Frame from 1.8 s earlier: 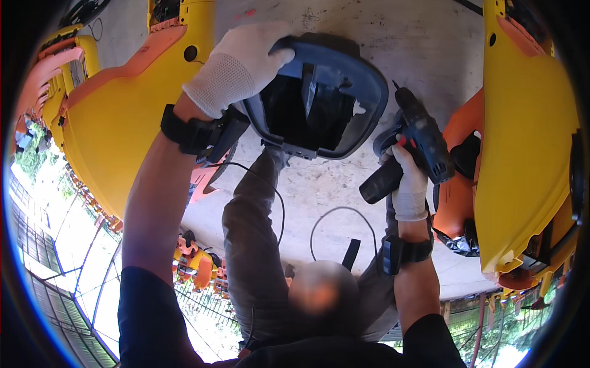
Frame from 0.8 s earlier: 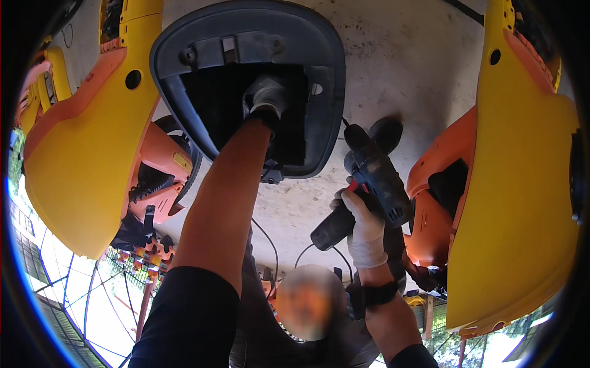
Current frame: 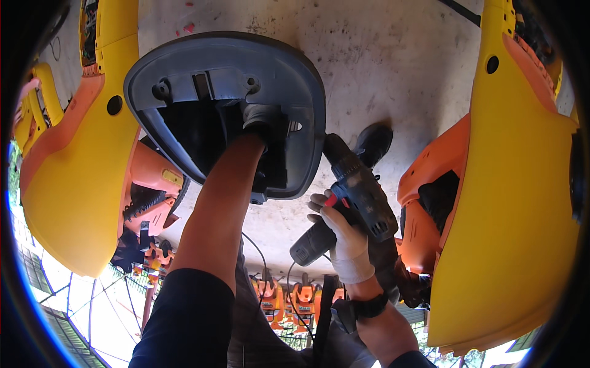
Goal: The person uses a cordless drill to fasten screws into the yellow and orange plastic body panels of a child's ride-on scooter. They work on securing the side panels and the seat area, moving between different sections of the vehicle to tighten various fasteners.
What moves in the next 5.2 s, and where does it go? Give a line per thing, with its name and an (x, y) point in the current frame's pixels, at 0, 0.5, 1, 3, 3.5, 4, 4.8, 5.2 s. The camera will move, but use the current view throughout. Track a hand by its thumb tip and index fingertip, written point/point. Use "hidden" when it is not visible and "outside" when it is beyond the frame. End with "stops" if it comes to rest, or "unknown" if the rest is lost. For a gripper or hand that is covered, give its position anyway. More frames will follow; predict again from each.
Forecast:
blue cordless drill: (361, 191) (361, 189) (363, 186) outside hidden hidden hidden hidden
black plastic seat bucket: (226, 115) (226, 115) (226, 115) (175, 126) (203, 82) stops
left hand: (274, 97)/(270, 100) (273, 102)/(269, 103) (272, 107)/(268, 103) (143, 27)/(160, 43) unknown
right hand: (325, 211)/(325, 197) (325, 209)/(327, 193) (327, 205)/(330, 188) (247, 53)/(278, 25) unknown

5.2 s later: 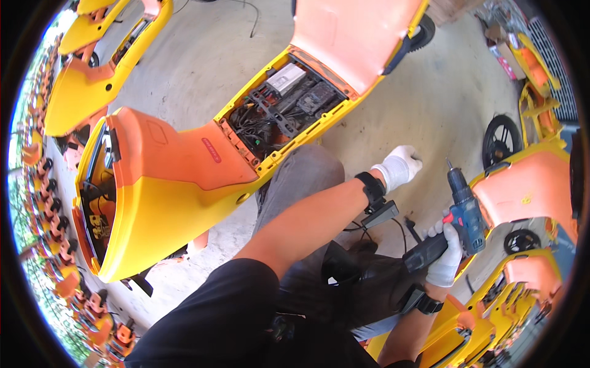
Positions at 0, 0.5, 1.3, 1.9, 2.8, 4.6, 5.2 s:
blue cordless drill: (466, 216) (471, 207) (453, 203) (451, 203) (450, 205) (389, 83) (363, 63)
small dark screw: hidden hidden (416, 138) (417, 143) (413, 149) (353, 98) hidden
left hand: (418, 162)/(416, 163) (414, 160)/(410, 164) (415, 128)/(412, 138) (419, 132)/(411, 144) (417, 139)/(408, 151) (365, 106)/(367, 99) (377, 121)/(376, 114)
right hand: (449, 223)/(448, 212) (449, 211)/(448, 199) (429, 215)/(435, 201) (428, 216)/(433, 204) (429, 218)/(433, 207) (396, 104)/(399, 102) (380, 86)/(390, 85)

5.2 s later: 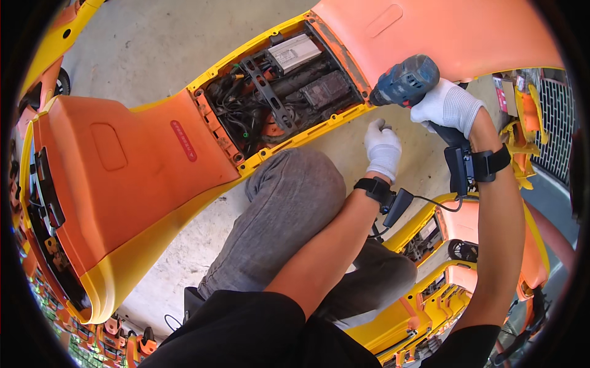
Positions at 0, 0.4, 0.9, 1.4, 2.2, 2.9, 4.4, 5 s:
blue cordless drill: (407, 81) (409, 86) (404, 95) (385, 126) (446, 230) (419, 251) stops
left hand: (382, 129)/(381, 120) (390, 135)/(389, 126) (396, 136)/(401, 131) (410, 146)/(413, 151) (410, 159)/(406, 160) (426, 186)/(418, 186) (431, 189)/(419, 194) (432, 196)/(415, 201)
right hand: (416, 116)/(426, 119) (418, 120)/(425, 119) (419, 112)/(416, 101) (415, 120)/(414, 111) (426, 231)/(431, 219) (404, 255)/(409, 247) (401, 253)/(406, 246) (405, 253)/(411, 249)

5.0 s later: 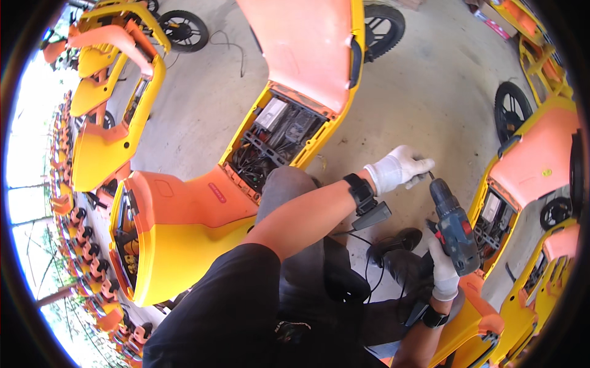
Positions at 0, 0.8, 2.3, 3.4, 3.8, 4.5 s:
blue cordless drill: (454, 230) (465, 192) (279, 60) (258, 61) (260, 58) (255, 64)
small dark screw: (430, 172) (424, 133) (268, 83) hidden hidden hidden
left hand: (435, 162)/(423, 177) (421, 117)/(422, 138) (279, 82)/(283, 81) (279, 93)/(281, 95) (273, 103)/(279, 97) (271, 112)/(281, 110)
right hand: (436, 239)/(441, 231) (442, 206)/(446, 193) (287, 77)/(294, 75) (271, 75)/(278, 71) (274, 72)/(282, 69) (271, 67)/(276, 65)

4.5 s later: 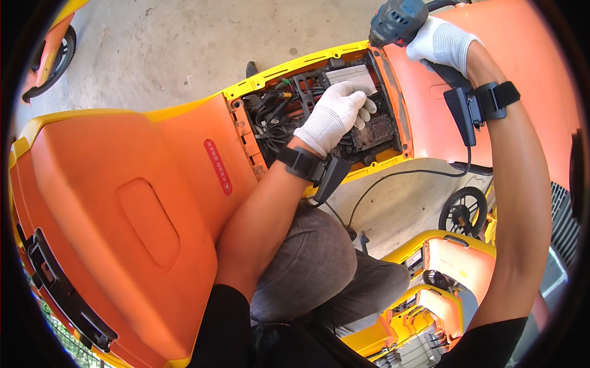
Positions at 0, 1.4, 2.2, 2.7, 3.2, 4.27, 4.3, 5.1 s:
blue cordless drill: (399, 20) (440, 104) (397, 87) (343, 61) (327, 53) (268, 59) (271, 60) (285, 98)
small dark screw: hidden (344, 76) (311, 79) (264, 84) (261, 83) hidden hidden hidden
left hand: (365, 91)/(375, 100) (332, 71)/(345, 75) (296, 76)/(308, 78) (264, 87)/(272, 84) (269, 84)/(272, 81) (306, 85)/(318, 84) (307, 84)/(319, 84) (304, 92)/(308, 79)
right hand: (419, 54)/(418, 54) (418, 136)/(415, 117) (395, 119)/(389, 94) (343, 93)/(337, 81) (337, 84)/(326, 61) (285, 91)/(256, 74) (287, 92)/(258, 75) (290, 65)/(290, 57)

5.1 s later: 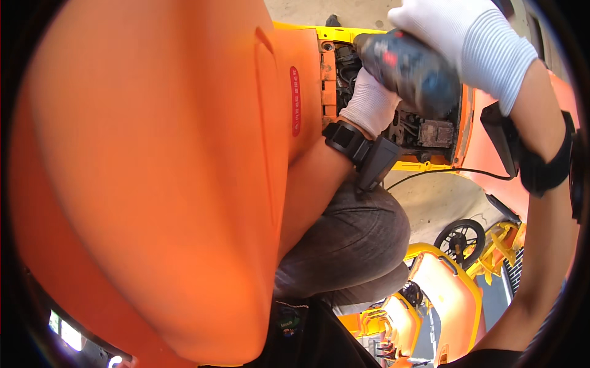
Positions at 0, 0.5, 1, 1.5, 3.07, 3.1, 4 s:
blue cordless drill: (410, 69) (489, 97) (512, 126) (510, 131) (505, 117) (507, 115) (433, 37)
small dark screw: hidden hidden (434, 67) (431, 72) (419, 68) (420, 65) (340, 34)
left hand: (400, 70)/(407, 60) (429, 76)/(436, 77) (423, 67)/(430, 65) (421, 65)/(428, 70) (396, 50)/(419, 68) (400, 54)/(419, 69) (413, 96)/(419, 80)
right hand: (432, 44)/(432, 37) (501, 103)/(493, 68) (490, 153)/(490, 130) (488, 157)/(488, 138) (483, 146)/(481, 124) (483, 143)/(480, 120) (429, 78)/(424, 78)

